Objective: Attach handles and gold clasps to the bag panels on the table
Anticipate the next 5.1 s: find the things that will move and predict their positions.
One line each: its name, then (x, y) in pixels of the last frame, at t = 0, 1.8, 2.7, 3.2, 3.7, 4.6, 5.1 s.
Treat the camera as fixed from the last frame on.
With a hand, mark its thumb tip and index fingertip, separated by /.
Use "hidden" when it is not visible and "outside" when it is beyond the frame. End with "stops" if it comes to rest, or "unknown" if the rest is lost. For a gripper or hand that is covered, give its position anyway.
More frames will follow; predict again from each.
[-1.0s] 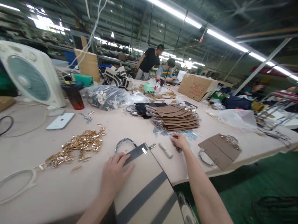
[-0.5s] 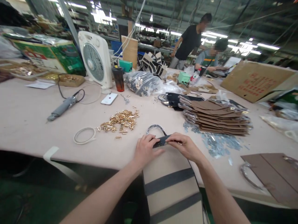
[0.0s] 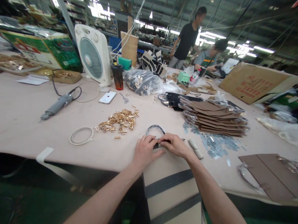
tape-wrapped hand tool: (196, 149) (196, 149) (196, 149) (196, 149) (196, 149) (194, 146) (187, 139)
narrow metal backing plate: hidden hidden (192, 131) (149, 151) (144, 150) (147, 148) (147, 148)
left hand: (162, 151)/(160, 142) (149, 155)/(148, 147) (148, 153)/(148, 151) (151, 156)/(147, 147) (150, 155)/(147, 146) (175, 155)/(177, 144) (177, 155)/(177, 146)

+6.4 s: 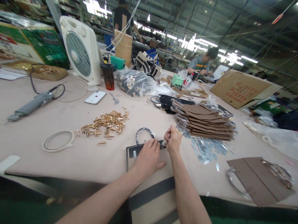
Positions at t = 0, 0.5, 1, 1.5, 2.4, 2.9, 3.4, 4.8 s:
tape-wrapped hand tool: (168, 141) (168, 143) (164, 152) (156, 153) (152, 144) (154, 146) (153, 152) (150, 149)
left hand: (165, 163)/(162, 145) (166, 163)/(161, 144) (152, 158)/(154, 148) (149, 154)/(153, 148) (148, 154)/(150, 145) (150, 157)/(150, 146) (150, 162)/(149, 147) (149, 160)/(147, 151)
right hand: (172, 126)/(169, 133) (177, 132)/(172, 139) (176, 142)/(171, 151) (167, 145)/(161, 152) (157, 126)/(154, 135) (159, 133)/(156, 142) (158, 142)/(155, 151) (152, 138)/(150, 148)

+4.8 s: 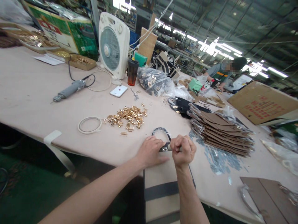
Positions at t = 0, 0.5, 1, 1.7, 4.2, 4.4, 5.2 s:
beige bag panel with black stripes: (168, 189) (168, 197) (167, 198) (168, 198) outside stops
tape-wrapped hand tool: (176, 148) (183, 154) (159, 154) (156, 144) (211, 166) stops
strip of masking tape: (52, 137) (52, 137) (52, 137) (52, 137) (52, 137) (74, 147) (179, 196)
left hand: (167, 158)/(165, 149) (160, 165)/(161, 143) (153, 163)/(156, 145) (154, 166)/(153, 148) unknown
right hand: (180, 138)/(175, 147) (192, 147)/(185, 155) (161, 147)/(157, 156) (154, 130)/(152, 139) outside outside (187, 206)/(183, 202)

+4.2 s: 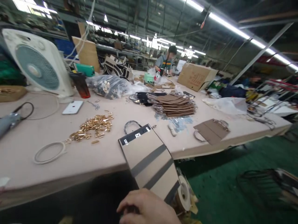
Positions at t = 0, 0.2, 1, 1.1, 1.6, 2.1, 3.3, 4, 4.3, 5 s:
strip of masking tape: (4, 182) (41, 175) (143, 154) (144, 154) (141, 155) (140, 154) (138, 149) (135, 154) (135, 152) (137, 155)
right hand: outside/(116, 216) (135, 211)/(129, 204) (148, 155)/(146, 156) (148, 155)/(146, 156) (144, 153)/(144, 156) (149, 125)/(149, 127) (146, 128)/(146, 128) (136, 155)/(133, 150) (138, 154)/(137, 156) (139, 154)/(140, 156)

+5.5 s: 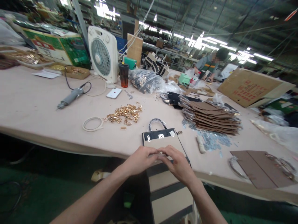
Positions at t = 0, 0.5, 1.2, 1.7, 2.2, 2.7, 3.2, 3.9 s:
strip of masking tape: (158, 154) (158, 157) (154, 159) (154, 159) (152, 153) (149, 151) (149, 151) (157, 144)
left hand: (159, 156)/(162, 160) (159, 156)/(158, 164) (157, 154)/(157, 159) (156, 154)/(157, 159) (156, 150)/(157, 156) (149, 151)/(146, 133) (149, 153)/(153, 141) (140, 155)/(142, 158)
right hand: (160, 157)/(157, 152) (160, 157)/(159, 159) (166, 134)/(164, 136) (160, 133)/(159, 134) (162, 129)/(159, 128) (159, 143)/(157, 138) (151, 153)/(148, 154) (152, 145)/(150, 147)

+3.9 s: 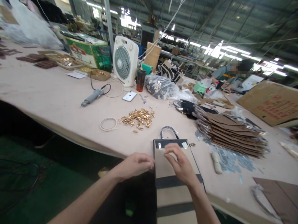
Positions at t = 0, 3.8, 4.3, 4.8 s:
black bag panel with handle: (189, 107) (198, 105) (208, 85) (245, 93)
left hand: (154, 165)/(155, 168) (186, 100)/(185, 98) (197, 67)/(204, 66) (201, 78)/(214, 76)

